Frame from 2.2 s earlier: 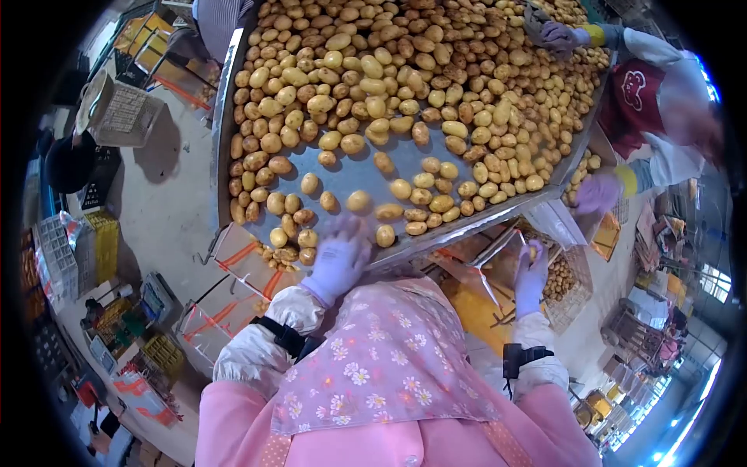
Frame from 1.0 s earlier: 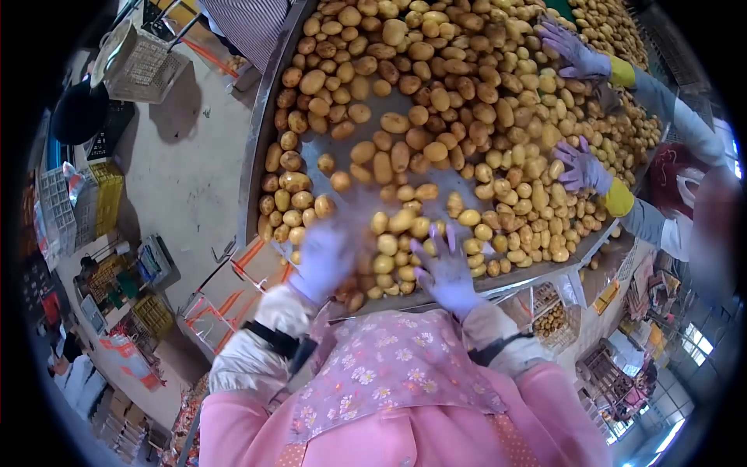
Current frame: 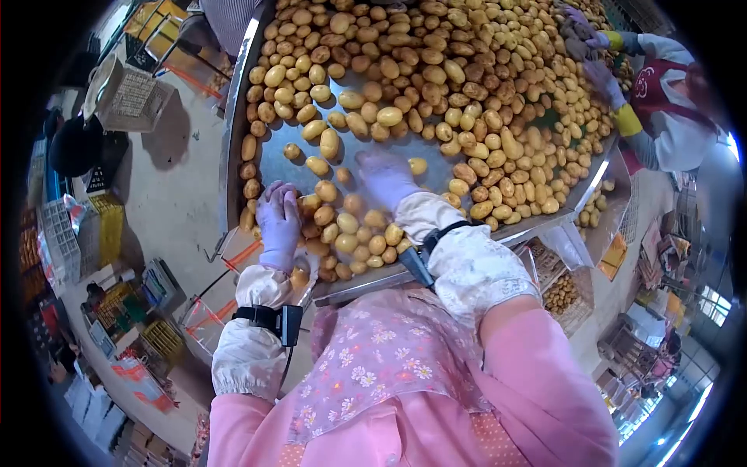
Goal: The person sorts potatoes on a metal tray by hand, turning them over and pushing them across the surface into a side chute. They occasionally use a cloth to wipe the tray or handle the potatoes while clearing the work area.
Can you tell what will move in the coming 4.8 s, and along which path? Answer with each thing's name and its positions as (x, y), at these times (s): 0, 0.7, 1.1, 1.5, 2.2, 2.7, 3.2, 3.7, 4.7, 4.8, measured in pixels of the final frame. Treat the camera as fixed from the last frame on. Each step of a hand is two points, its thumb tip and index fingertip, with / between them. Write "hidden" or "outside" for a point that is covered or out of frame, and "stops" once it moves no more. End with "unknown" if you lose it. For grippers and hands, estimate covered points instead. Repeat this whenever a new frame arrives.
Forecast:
left hand: (294, 194)/(294, 186) (380, 254)/(390, 233) (330, 276)/(335, 253) (231, 245)/(237, 228) (290, 241)/(293, 228) (315, 210)/(315, 179) (401, 247)/(407, 223) (337, 221)/(341, 199) (362, 201)/(367, 176) (331, 228)/(336, 200)
right hand: (362, 172)/(360, 160) (492, 271)/(507, 252) (407, 218)/(408, 204) (419, 209)/(421, 196) (406, 139)/(416, 106) (431, 219)/(430, 192) (437, 225)/(433, 215) (380, 223)/(372, 215) (398, 221)/(415, 190) (386, 239)/(384, 210)

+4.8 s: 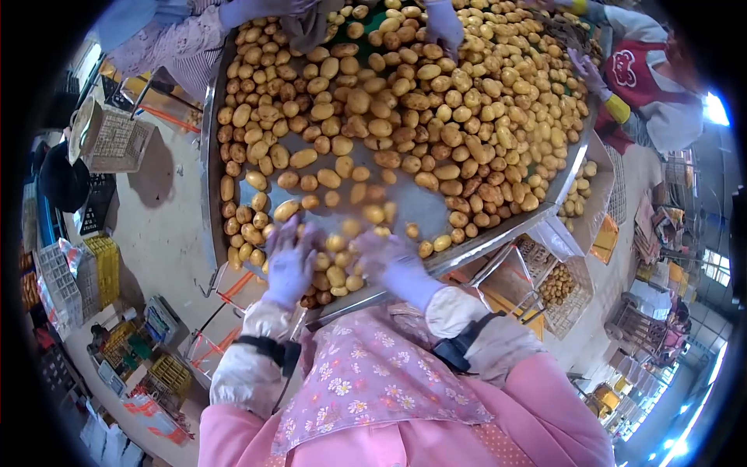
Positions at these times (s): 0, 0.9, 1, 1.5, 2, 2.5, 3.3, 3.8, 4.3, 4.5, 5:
left hand: (313, 255)/(314, 228) (374, 286)/(379, 263) (356, 292)/(362, 271) (267, 233)/(269, 214) (357, 269)/(351, 237) (295, 215)/(284, 192) (302, 163)/(312, 143) (404, 268)/(414, 245) (375, 235)/(378, 219) (354, 241)/(361, 228) (295, 180)/(294, 182)
right hand: (366, 260)/(362, 231) (418, 236)/(424, 210) (366, 254)/(362, 227) (294, 152)/(293, 122) (369, 249)/(367, 227) (410, 209)/(412, 186) (379, 181)/(373, 166) (426, 241)/(418, 234) (449, 244)/(443, 237) (367, 177)/(360, 159) (333, 152)/(337, 147)

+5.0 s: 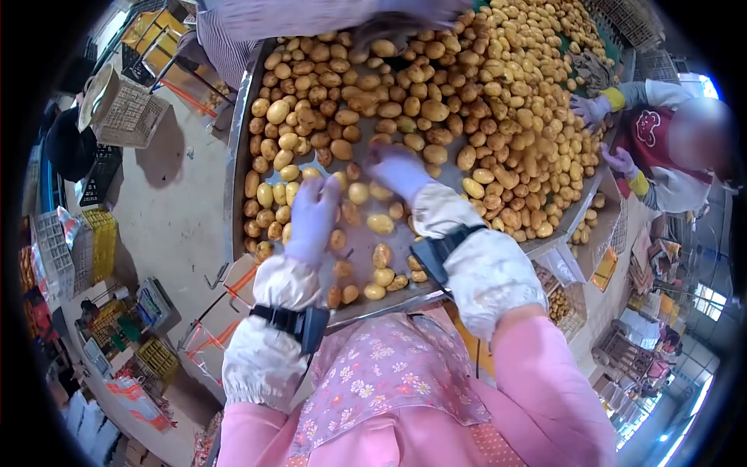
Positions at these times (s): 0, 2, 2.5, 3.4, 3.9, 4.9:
left hand: (334, 184)/(330, 185) (513, 362)/(521, 349) (452, 305)/(458, 278) (330, 261)/(324, 233) (279, 252)/(277, 239) (464, 295)/(458, 289)
right hand: (372, 160)/(376, 155) (519, 357)/(512, 335) (536, 291)/(544, 280) (398, 247)/(388, 221) (327, 281)/(310, 276) (451, 291)/(462, 272)

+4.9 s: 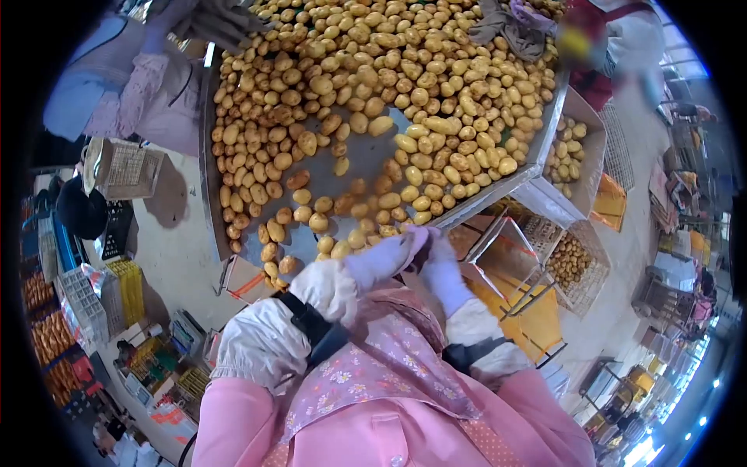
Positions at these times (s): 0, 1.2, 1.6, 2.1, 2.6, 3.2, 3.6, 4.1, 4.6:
oval yellow potato: hidden (481, 299) (484, 269) (396, 241) (360, 248) (384, 252) (380, 254) (357, 254) hidden
left hand: (417, 245)/(415, 242) (251, 221)/(251, 204) (253, 219)/(245, 200) (272, 222)/(262, 204) (346, 250)/(354, 249) (369, 255)/(375, 240) (371, 272)/(372, 252) (350, 273)/(352, 262) (310, 277)/(314, 257)
right hand: (411, 246)/(419, 226) (486, 295)/(486, 286) (511, 256)/(490, 232) (409, 237)/(397, 211) (358, 244)/(360, 221) (387, 240)/(382, 224) (383, 244)/(379, 227) (359, 243)/(355, 229) (337, 220)/(333, 191)

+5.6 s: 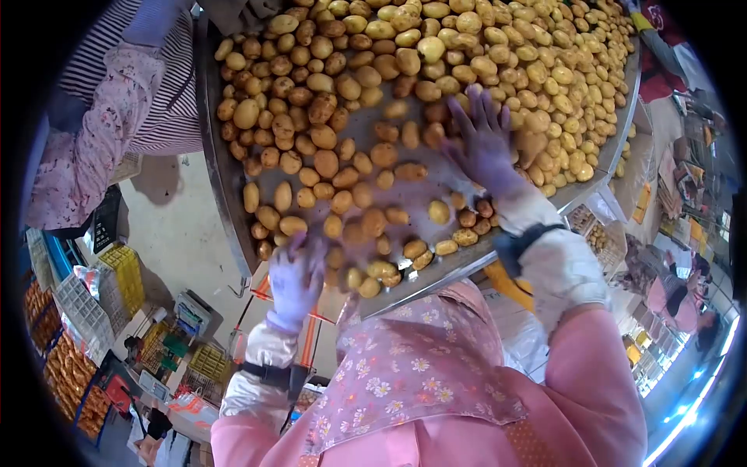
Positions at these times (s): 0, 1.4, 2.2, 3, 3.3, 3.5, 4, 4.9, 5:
small yellow potato: hidden hidden hidden hidden hidden hidden hidden (514, 237) (494, 234)
left hand: (316, 266)/(316, 242) (397, 234)/(398, 205) (300, 202)/(273, 178) (377, 283)/(388, 260) (336, 202)/(341, 175) (385, 176)/(392, 153) (359, 235)/(354, 232) (295, 164)/(289, 146) (295, 165)/(289, 148)
right hand: (443, 141)/(450, 98) (507, 242)/(501, 233) (308, 138)/(300, 122) (567, 241)/(572, 233) (563, 216)/(583, 205) (414, 216)/(419, 188) (346, 186)/(339, 167) (503, 237)/(506, 223) (488, 235)/(489, 221)

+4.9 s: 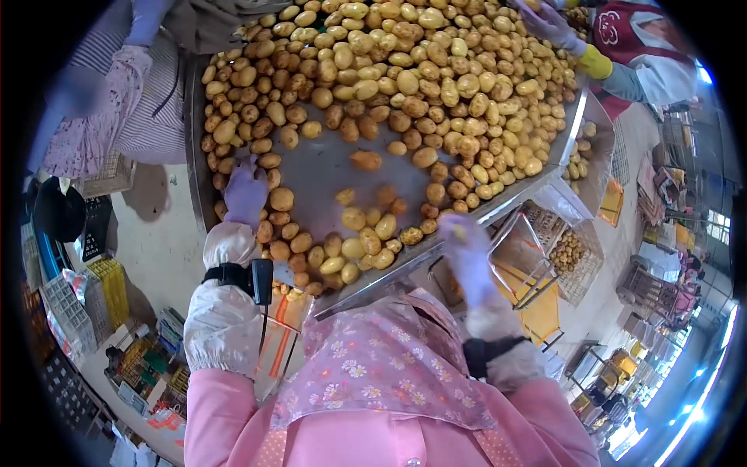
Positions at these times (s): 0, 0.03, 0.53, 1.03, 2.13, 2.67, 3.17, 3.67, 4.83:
small yellow potato: (458, 232) (433, 228) (392, 235) (513, 256) hidden hidden hidden hidden hidden
yellow potato: hidden hidden hidden hidden (411, 259) (457, 292) hidden hidden hidden
left hand: (258, 173)/(254, 158) (258, 173)/(254, 159) (345, 220)/(347, 199) (348, 208)/(354, 193) (414, 264)/(412, 244) (384, 213)/(390, 198) (292, 285)/(288, 261) (272, 247)/(260, 238) (338, 257)/(330, 239)
right hand: (446, 233)/(448, 219) (427, 229)/(428, 216) (383, 226)/(378, 206) (517, 252)/(531, 238) (409, 242)/(405, 230) (471, 256)/(460, 241) (521, 234)/(540, 213) (262, 233)/(259, 230) (517, 244)/(535, 229)

